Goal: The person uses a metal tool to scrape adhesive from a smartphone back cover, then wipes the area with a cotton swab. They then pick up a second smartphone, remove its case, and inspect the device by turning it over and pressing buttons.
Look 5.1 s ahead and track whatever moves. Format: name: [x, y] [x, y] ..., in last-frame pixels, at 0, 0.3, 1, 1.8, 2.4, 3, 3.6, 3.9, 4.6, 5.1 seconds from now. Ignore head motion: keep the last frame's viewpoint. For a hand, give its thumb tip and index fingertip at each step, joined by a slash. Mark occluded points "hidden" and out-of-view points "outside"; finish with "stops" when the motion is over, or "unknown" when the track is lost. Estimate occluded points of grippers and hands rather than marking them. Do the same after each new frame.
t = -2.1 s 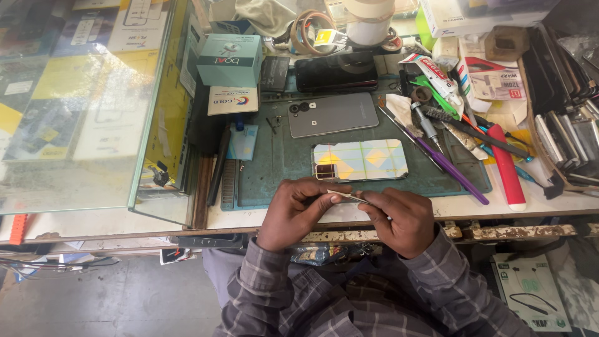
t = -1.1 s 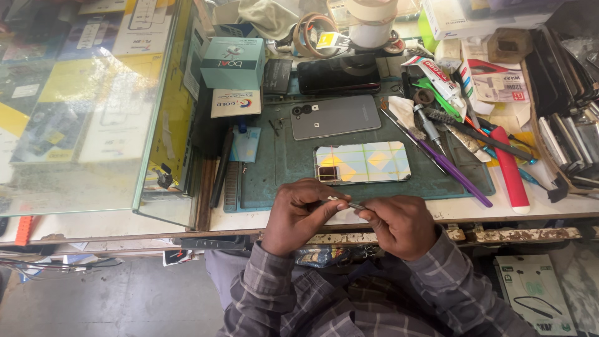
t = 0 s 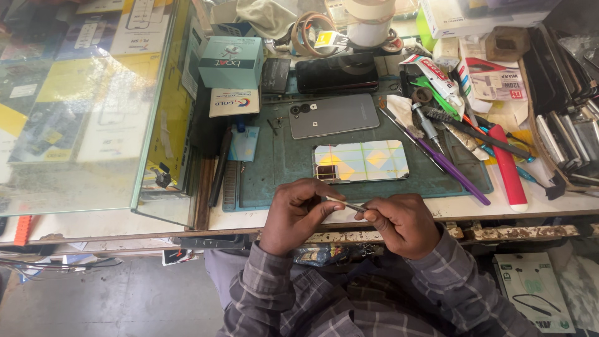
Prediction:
metal scalpel: [361, 209] [366, 203] [374, 204] [417, 185] [410, 199] [405, 206] [434, 185] [423, 183] [420, 189] [442, 175]
phone back cover with pastel geometric pattern: [360, 161] [360, 161] [360, 161] [360, 161] [359, 164] [359, 165] [354, 170] [351, 171] [352, 171] [360, 165]
left hand: [340, 206]/[339, 200] [332, 201]/[329, 200] [331, 203]/[328, 205] [337, 196]/[335, 181] [329, 191]/[318, 139] [333, 196]/[314, 144] [330, 197]/[312, 149] [333, 199]/[313, 153] [333, 197]/[313, 154] [338, 195]/[318, 152]
right hand: [363, 216]/[361, 216] [370, 212]/[365, 199] [381, 212]/[375, 202] [406, 190]/[402, 180] [393, 196]/[388, 185] [386, 200]/[386, 191] [410, 179]/[405, 166] [400, 179]/[398, 168] [402, 184]/[401, 176] [424, 168]/[420, 161]

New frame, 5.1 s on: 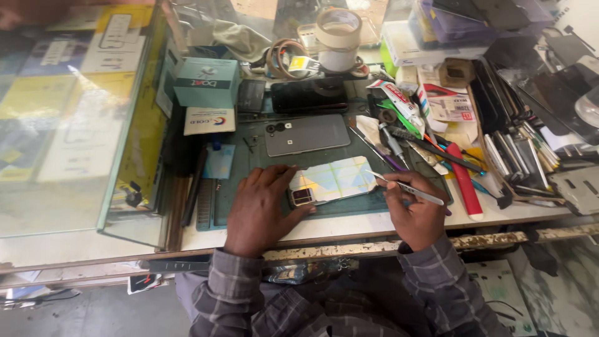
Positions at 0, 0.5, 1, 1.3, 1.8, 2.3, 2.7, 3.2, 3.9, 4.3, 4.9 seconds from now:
metal scalpel: [406, 188] [402, 187] [405, 193] [409, 193] [378, 194] [395, 191] [395, 182] [380, 191] [371, 203] [373, 202] [390, 169]
phone back cover with pastel geometric pattern: [332, 181] [331, 180] [332, 179] [333, 178] [331, 184] [335, 166] [316, 126] stops
blue-grey smartphone: hidden hidden hidden hidden outside outside outside outside outside outside [271, 203]
black phone case: hidden hidden hidden hidden hidden hidden hidden outside outside outside [274, 193]
left hand: [312, 210]/[292, 169] [312, 212]/[291, 168] [312, 210]/[292, 166] [313, 208]/[295, 167] [312, 216]/[294, 169] [309, 198]/[305, 143] [296, 154]/[290, 111] [300, 165]/[288, 111] outside outside [279, 189]/[273, 170]
right hand: [390, 182]/[387, 176] [385, 181]/[382, 172] [388, 184]/[387, 183] [392, 183]/[388, 183] [363, 189]/[366, 168] [372, 190]/[377, 166] [373, 188]/[380, 162] [363, 193]/[367, 171] [356, 206]/[359, 185] [358, 202]/[360, 182] [386, 176]/[395, 172]

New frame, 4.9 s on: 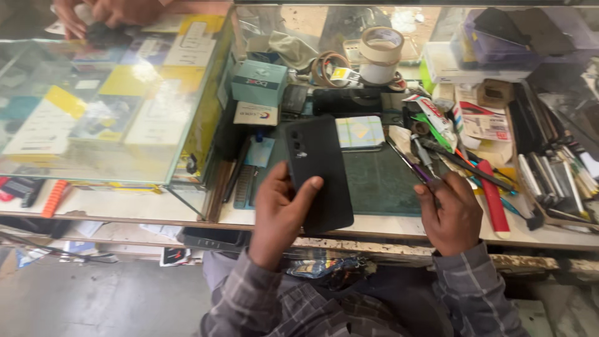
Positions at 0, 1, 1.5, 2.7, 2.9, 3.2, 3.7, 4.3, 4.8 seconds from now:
metal scalpel: [423, 179] [409, 173] stops
blue-grey smartphone: [317, 174] [384, 180] [376, 182] [385, 192] [379, 197] [381, 213] [394, 210] [314, 147] [321, 157]
black phone case: [317, 174] [386, 185] [379, 186] [384, 197] [378, 201] [379, 218] [393, 216] [381, 200] [404, 188]
left hand: [319, 178]/[316, 162] [376, 200]/[338, 149] [362, 193]/[365, 173] [393, 227]/[368, 174] [382, 232]/[367, 183] [378, 252]/[377, 199] [389, 253]/[396, 190] [287, 141]/[322, 119] [294, 145]/[344, 131]
right hand: [418, 187]/[428, 185] [432, 202]/[390, 187] [421, 203]/[390, 183] [413, 199]/[404, 190] [431, 205]/[410, 190] [417, 216]/[401, 202] [430, 207]/[421, 194] [435, 203]/[428, 192] [462, 197]/[458, 185]

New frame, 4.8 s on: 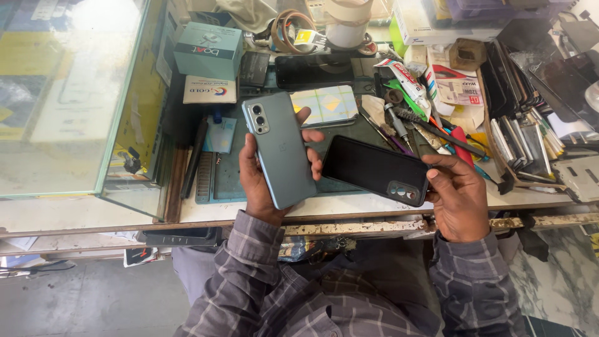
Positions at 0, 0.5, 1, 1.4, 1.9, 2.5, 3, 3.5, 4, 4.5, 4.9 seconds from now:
blue-grey smartphone: [279, 150] [279, 154] [283, 159] [304, 168] [330, 168] [346, 174] [357, 167] [374, 168] [368, 174] [375, 174] [373, 173]
black phone case: [375, 170] [367, 173] [340, 174] [320, 173] [289, 173] stops
left hand: [245, 132]/[304, 109] [245, 134]/[306, 111] [272, 155]/[290, 114] [302, 160]/[310, 122] [347, 164]/[320, 128] [368, 179]/[321, 132] [368, 177]/[333, 127] [362, 157]/[350, 114] [360, 163]/[352, 123] [370, 179]/[362, 122] [363, 166]/[361, 118]
right hand: [432, 171]/[427, 159] [421, 173]/[416, 160] [382, 167]/[376, 154] [358, 169]/[354, 148] [355, 211]/[359, 169] [363, 211]/[374, 157] [361, 207]/[377, 146] [379, 207]/[380, 154] [372, 214]/[375, 157] [373, 214]/[385, 154] [371, 215]/[384, 153]

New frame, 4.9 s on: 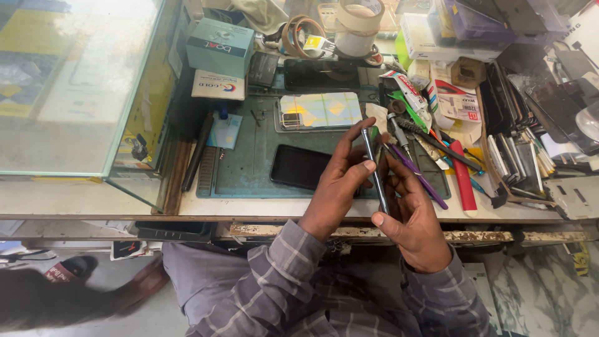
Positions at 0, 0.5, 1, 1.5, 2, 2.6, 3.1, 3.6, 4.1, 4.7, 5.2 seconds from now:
blue-grey smartphone: [378, 175] [375, 176] [383, 180] [385, 182] [382, 182] [398, 186] [380, 180] [372, 173] [360, 179] [357, 179] [345, 173]
left hand: [370, 167]/[370, 121] [371, 172]/[365, 124] [373, 180]/[376, 124] [368, 184]/[377, 126] [370, 193]/[374, 126] [397, 195]/[374, 122] [376, 174]/[362, 121] [346, 168]/[364, 160] [333, 163]/[349, 150] [331, 160]/[347, 148] [354, 172]/[322, 132]
right hand: [375, 215]/[387, 157] [376, 215]/[381, 162] [378, 221]/[392, 159] [374, 223]/[393, 159] [371, 222]/[390, 157] [415, 216]/[382, 179] [388, 220]/[376, 163] [350, 217]/[397, 153] [384, 177]/[382, 153] [372, 183]/[378, 155] [354, 207]/[370, 162]

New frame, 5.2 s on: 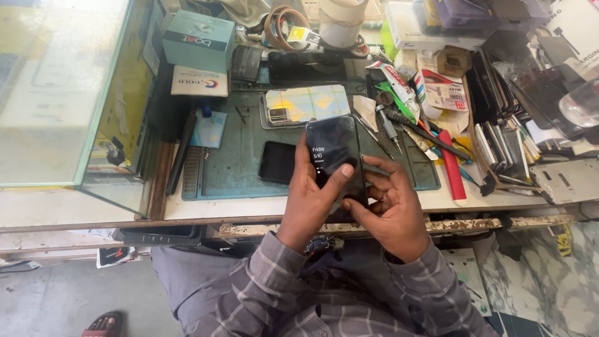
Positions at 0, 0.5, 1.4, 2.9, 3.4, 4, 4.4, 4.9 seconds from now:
left hand: [347, 168]/[312, 127] [354, 178]/[312, 120] [309, 154]/[319, 126] [283, 154]/[344, 135] [319, 162]/[328, 128] [353, 175]/[332, 126] [323, 159]/[345, 138] [358, 183]/[328, 122]
right hand: [348, 204]/[363, 156] [345, 212]/[361, 161] [360, 178]/[378, 136] [348, 204]/[356, 148] [331, 237]/[344, 159] [335, 227]/[347, 166] [333, 229]/[346, 163] [341, 226]/[349, 166]

